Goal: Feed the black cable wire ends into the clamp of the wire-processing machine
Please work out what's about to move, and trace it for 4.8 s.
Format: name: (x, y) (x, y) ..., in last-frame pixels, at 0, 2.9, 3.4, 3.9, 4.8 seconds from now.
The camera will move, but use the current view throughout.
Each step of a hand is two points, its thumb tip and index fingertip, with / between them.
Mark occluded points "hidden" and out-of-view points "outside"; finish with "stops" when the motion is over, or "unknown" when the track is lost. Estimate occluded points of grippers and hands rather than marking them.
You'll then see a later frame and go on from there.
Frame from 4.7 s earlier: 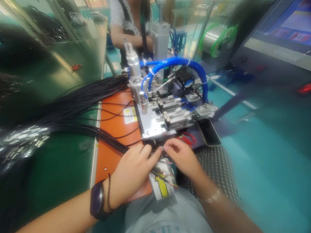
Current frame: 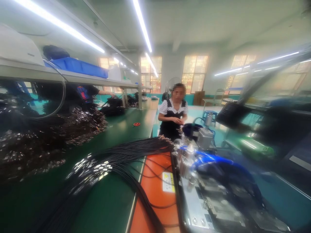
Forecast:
bundle of black cables: hidden hidden hidden (140, 190) (151, 195)

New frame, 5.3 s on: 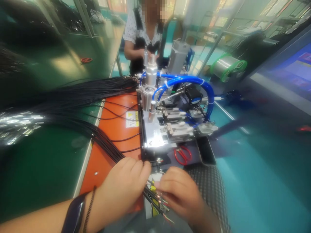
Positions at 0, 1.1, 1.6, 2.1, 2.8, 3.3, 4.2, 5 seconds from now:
bundle of black cables: (100, 138) (91, 135) (89, 137) (79, 138) (86, 139) (89, 137) (99, 135) (102, 136)
left hand: (135, 179)/(146, 168) (142, 164)/(146, 162) (148, 170)/(144, 173) (143, 166)/(144, 172) (141, 175)/(143, 181) (137, 179)/(155, 171) (149, 170)/(160, 163) (144, 169)/(161, 161)
right hand: (160, 192)/(154, 189) (159, 171)/(154, 168) unknown

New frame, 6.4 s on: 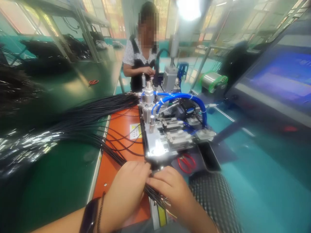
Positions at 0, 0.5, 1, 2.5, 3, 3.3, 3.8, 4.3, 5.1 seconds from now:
left hand: (143, 176)/(151, 170) (145, 175)/(153, 168) (144, 174)/(152, 170) (143, 182)/(152, 178) (143, 185)/(154, 178) (142, 184)/(150, 182) (145, 180)/(159, 166) (149, 178)/(162, 170) (146, 178)/(163, 167)
right hand: (154, 189)/(145, 180) (157, 190)/(149, 186) (162, 181)/(158, 183) (164, 176)/(163, 173) (160, 173)/(158, 180) (162, 169)/(159, 171) (163, 167)/(165, 173) (166, 170)/(167, 175) (167, 164)/(165, 168)

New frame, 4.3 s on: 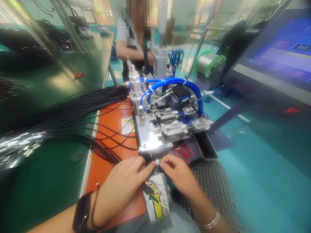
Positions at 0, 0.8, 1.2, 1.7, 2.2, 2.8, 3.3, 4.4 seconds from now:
bundle of black cables: (98, 147) (98, 148) (100, 148) (100, 148) (98, 149) (95, 151) (92, 147) (89, 152)
left hand: (143, 173)/(156, 164) (139, 174)/(157, 161) (140, 176)/(158, 162) (139, 176)/(158, 162) (134, 176)/(143, 169) (138, 183)/(144, 167) (126, 172)/(136, 160) (142, 187)/(149, 172)
right hand: (161, 163)/(161, 168) (161, 158)/(160, 162) (162, 159)/(160, 163) (160, 159)/(161, 164) (160, 158)/(159, 160) (161, 188)/(149, 187) (157, 181)/(150, 179) (160, 173)/(159, 172)

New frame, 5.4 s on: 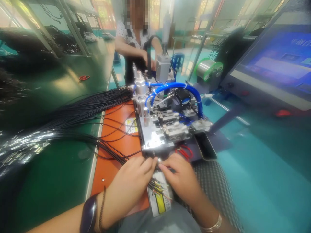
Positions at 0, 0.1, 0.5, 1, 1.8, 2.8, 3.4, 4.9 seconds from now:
left hand: (143, 171)/(158, 160) (146, 172)/(159, 160) (146, 172)/(160, 162) (147, 172)/(160, 162) (144, 170)/(153, 165) (135, 170)/(147, 160) (142, 178)/(158, 161) (145, 171)/(151, 166)
right hand: (161, 164)/(161, 171) (162, 162)/(165, 170) (164, 161)/(164, 165) (163, 161)/(165, 164) (162, 156)/(160, 156) (160, 178)/(150, 177) (158, 166)/(157, 162) (159, 164)/(158, 167)

